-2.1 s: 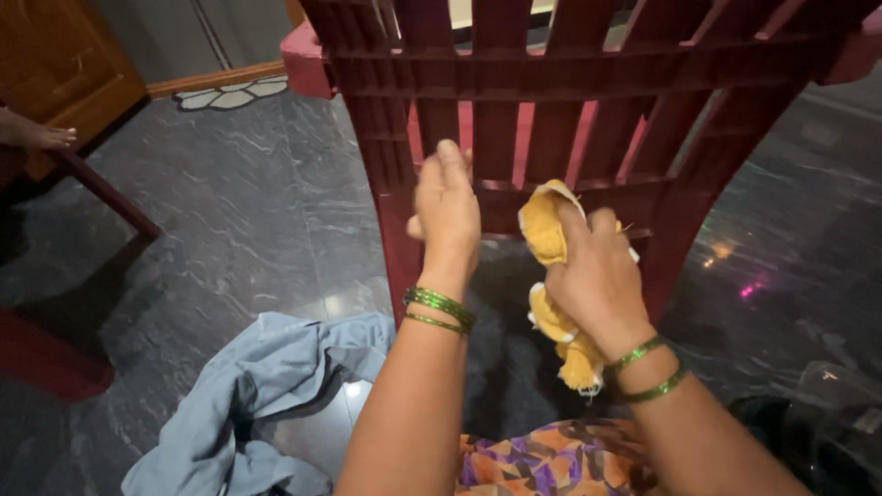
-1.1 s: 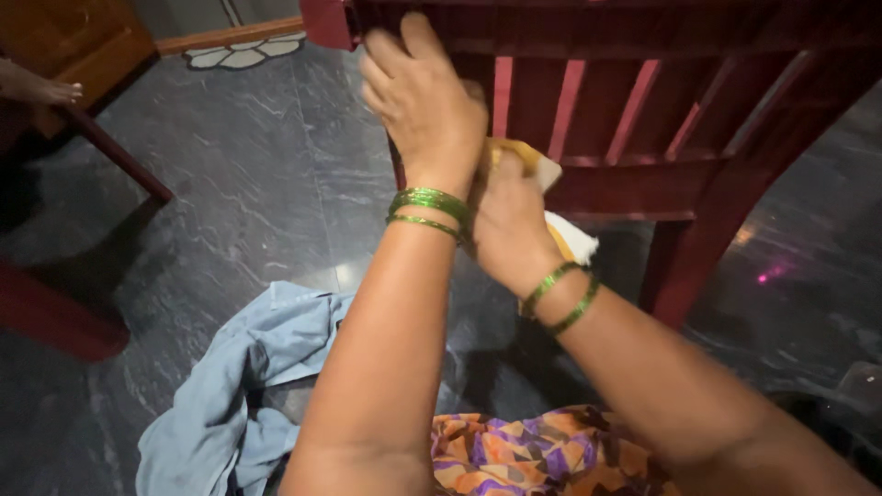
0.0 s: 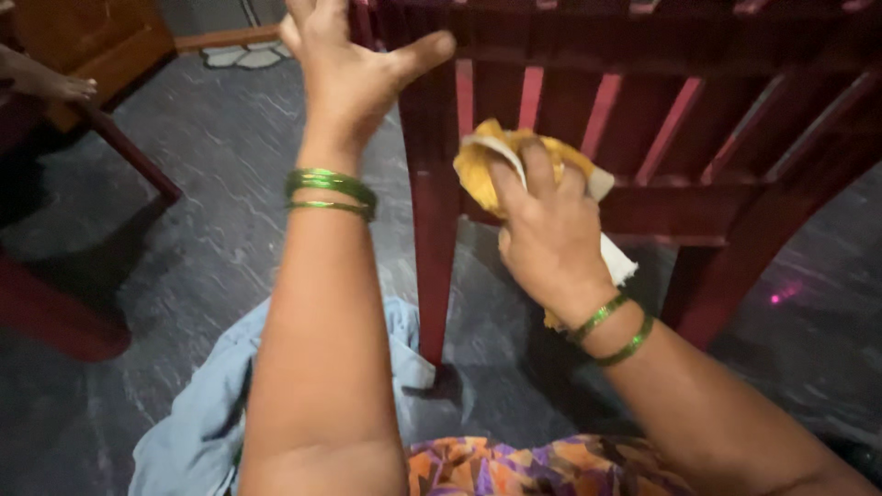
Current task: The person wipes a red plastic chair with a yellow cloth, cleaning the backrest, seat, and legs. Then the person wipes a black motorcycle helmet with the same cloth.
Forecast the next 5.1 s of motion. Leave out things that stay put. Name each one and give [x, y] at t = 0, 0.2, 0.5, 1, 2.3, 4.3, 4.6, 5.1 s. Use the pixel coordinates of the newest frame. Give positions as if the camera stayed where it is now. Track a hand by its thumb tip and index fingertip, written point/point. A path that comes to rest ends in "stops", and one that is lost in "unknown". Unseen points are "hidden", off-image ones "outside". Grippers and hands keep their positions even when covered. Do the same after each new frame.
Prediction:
yellow and white cloth: [521, 165] [516, 168] [533, 179] [530, 173] [600, 193] outside outside outside
red plastic chair: [606, 117] [607, 129] [607, 128] [612, 127] [644, 99] hidden hidden hidden
left hand: [448, 62]/outside [458, 49]/[417, 5] [460, 46]/[417, 7] [468, 39]/[419, 27] [469, 34]/outside unknown
right hand: [519, 221]/[497, 164] [498, 212]/[475, 170] [522, 220]/[501, 169] [516, 212]/[509, 168] [595, 227]/[577, 192] outside unknown

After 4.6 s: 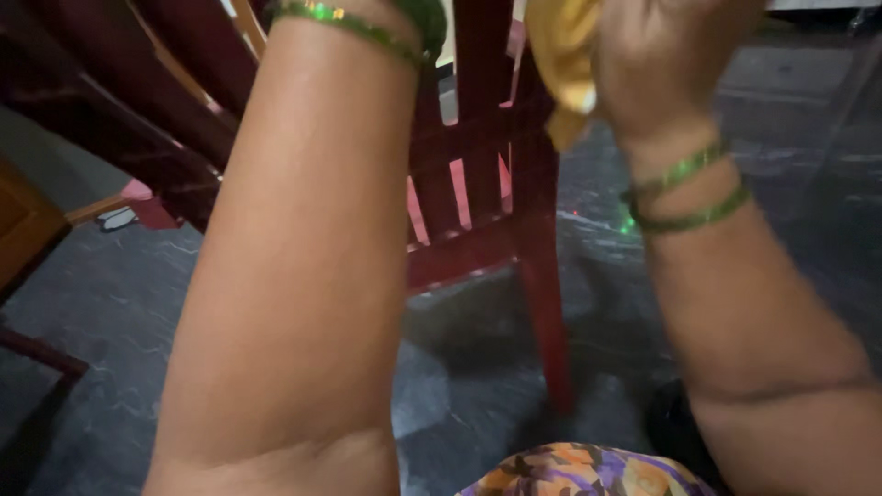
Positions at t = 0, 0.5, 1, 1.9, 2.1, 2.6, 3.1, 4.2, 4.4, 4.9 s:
yellow and white cloth: [556, 116] [567, 126] [550, 221] [546, 266] [577, 226] [564, 263] [559, 196] [542, 288] [550, 349] [540, 283]
red plastic chair: hidden hidden [363, 187] [406, 173] [404, 178] [400, 194] [398, 207] [394, 224] stops

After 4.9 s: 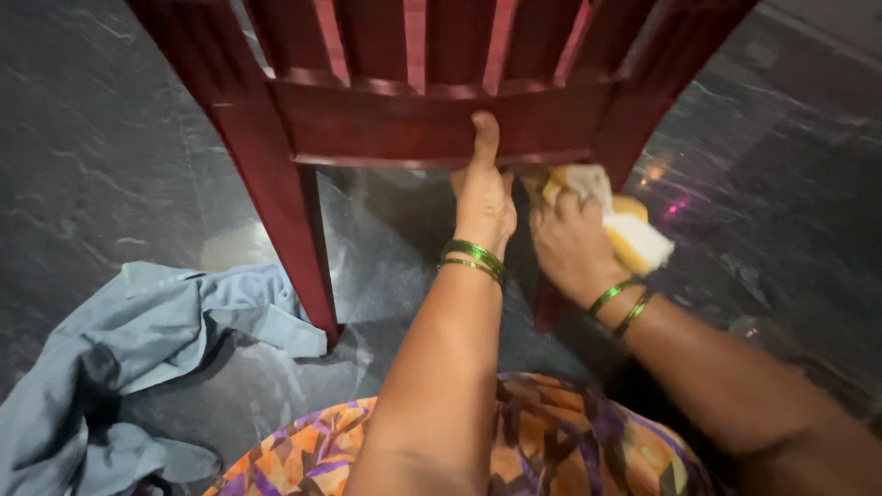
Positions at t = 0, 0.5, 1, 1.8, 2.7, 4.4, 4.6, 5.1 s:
yellow and white cloth: [606, 214] [566, 261] [574, 293] [570, 301] [559, 320] [508, 358] [470, 362] [498, 295]
red plastic chair: [441, 80] [445, 82] [442, 80] [442, 87] [439, 88] [426, 81] [413, 76] [403, 62]
left hand: [487, 124]/[471, 116] [492, 127]/[474, 117] [491, 129]/[468, 119] [489, 133]/[465, 120] [486, 130]/[467, 119] [355, 123]/[378, 115] [351, 127]/[384, 111] [301, 149]/[359, 120]
right hand: [544, 231]/[544, 210] [532, 283]/[525, 257] [529, 310]/[528, 288] [524, 310]/[516, 293] [518, 334]/[518, 328] [513, 342]/[513, 339] [490, 342]/[481, 341] [527, 264]/[509, 233]

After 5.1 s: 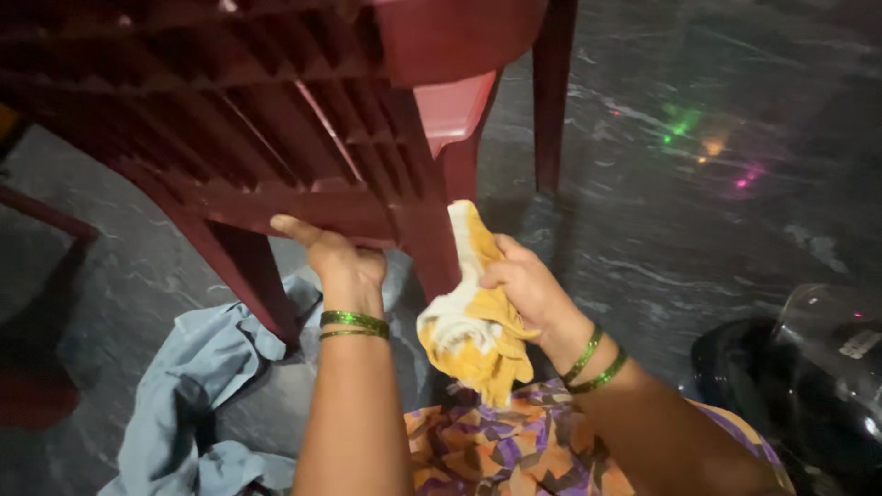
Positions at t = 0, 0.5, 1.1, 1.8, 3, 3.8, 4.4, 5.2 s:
yellow and white cloth: [473, 320] [447, 362] [433, 336] [419, 320] [417, 196] [425, 328] [478, 183] [475, 353]
red plastic chair: [358, 124] [373, 134] [462, 124] [453, 133] [457, 124] [444, 153] [441, 119] [421, 165]
left hand: [275, 221]/[327, 182] [271, 232]/[322, 203] [315, 180]/[366, 197] [356, 220]/[409, 241] [351, 210]/[403, 216] [352, 210]/[392, 242] [389, 212]/[366, 205] [404, 224]/[375, 227]
right hand: [494, 288]/[478, 259] [458, 317]/[441, 288] [440, 312]/[432, 270] [422, 322]/[418, 279] [422, 236]/[438, 187] [420, 348]/[422, 318] [471, 229]/[446, 192] [430, 373]/[424, 362]

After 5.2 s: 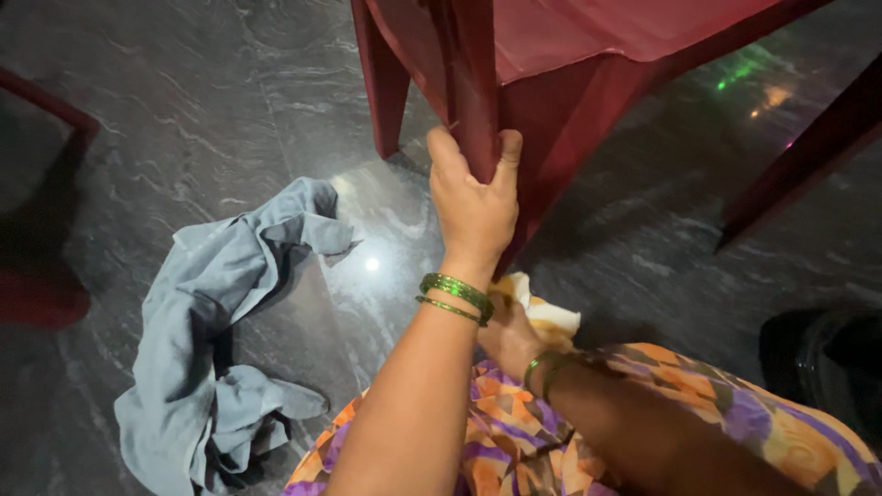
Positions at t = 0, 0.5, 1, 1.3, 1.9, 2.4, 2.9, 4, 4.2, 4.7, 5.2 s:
yellow and white cloth: [535, 310] [555, 229] [590, 183] [553, 286] [570, 215] [613, 142] [531, 303] [567, 214] [530, 298] [587, 192] [629, 111]
red plastic chair: [558, 48] [582, 14] [579, 29] [565, 46] outside [592, 12] [571, 13] [566, 24] [557, 25] outside [580, 7]
left hand: [519, 133]/[468, 138] [514, 121]/[460, 122] [519, 126]/[462, 127] [516, 136]/[461, 133] [509, 124]/[457, 122] [514, 132]/[458, 126] [508, 131]/[457, 128] [505, 132]/[452, 128] [502, 135]/[451, 127] [507, 129]/[447, 121] [509, 146]/[446, 124]
right hand: [480, 327]/[474, 314] [558, 258]/[532, 234] [550, 222]/[531, 187] [496, 309]/[492, 291] [568, 250]/[545, 208] [563, 194]/[551, 145] [475, 322]/[469, 308] [523, 246]/[520, 219] [480, 321]/[480, 315] [572, 244]/[550, 212] [572, 166]/[554, 115]

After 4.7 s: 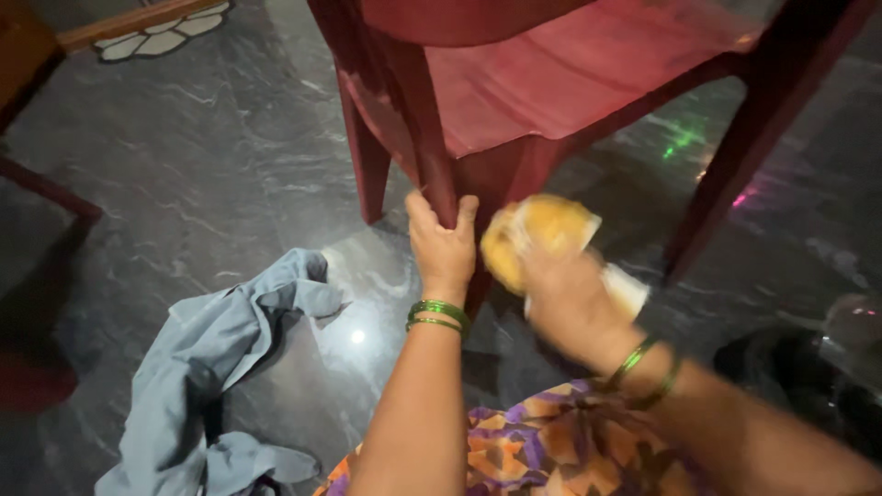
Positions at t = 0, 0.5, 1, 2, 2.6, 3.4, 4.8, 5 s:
yellow and white cloth: [544, 241] [566, 179] [516, 324] [514, 212] [473, 350] [488, 311] [524, 259] [507, 308]
red plastic chair: [524, 103] [519, 111] [504, 130] [522, 114] [514, 121] [502, 130] [505, 117] [502, 121]
left hand: [476, 197]/[429, 193] [478, 209]/[428, 195] [473, 214]/[428, 197] [474, 211]/[429, 194] [472, 211]/[429, 195] [455, 212]/[433, 189] [458, 205]/[427, 188] [459, 205]/[426, 187]
right hand: [538, 284]/[517, 259] [530, 221]/[511, 184] [481, 356]/[478, 343] [482, 230]/[490, 202] [444, 334]/[444, 321] [460, 340]/[447, 324] [497, 291]/[485, 273] [482, 334]/[480, 326]

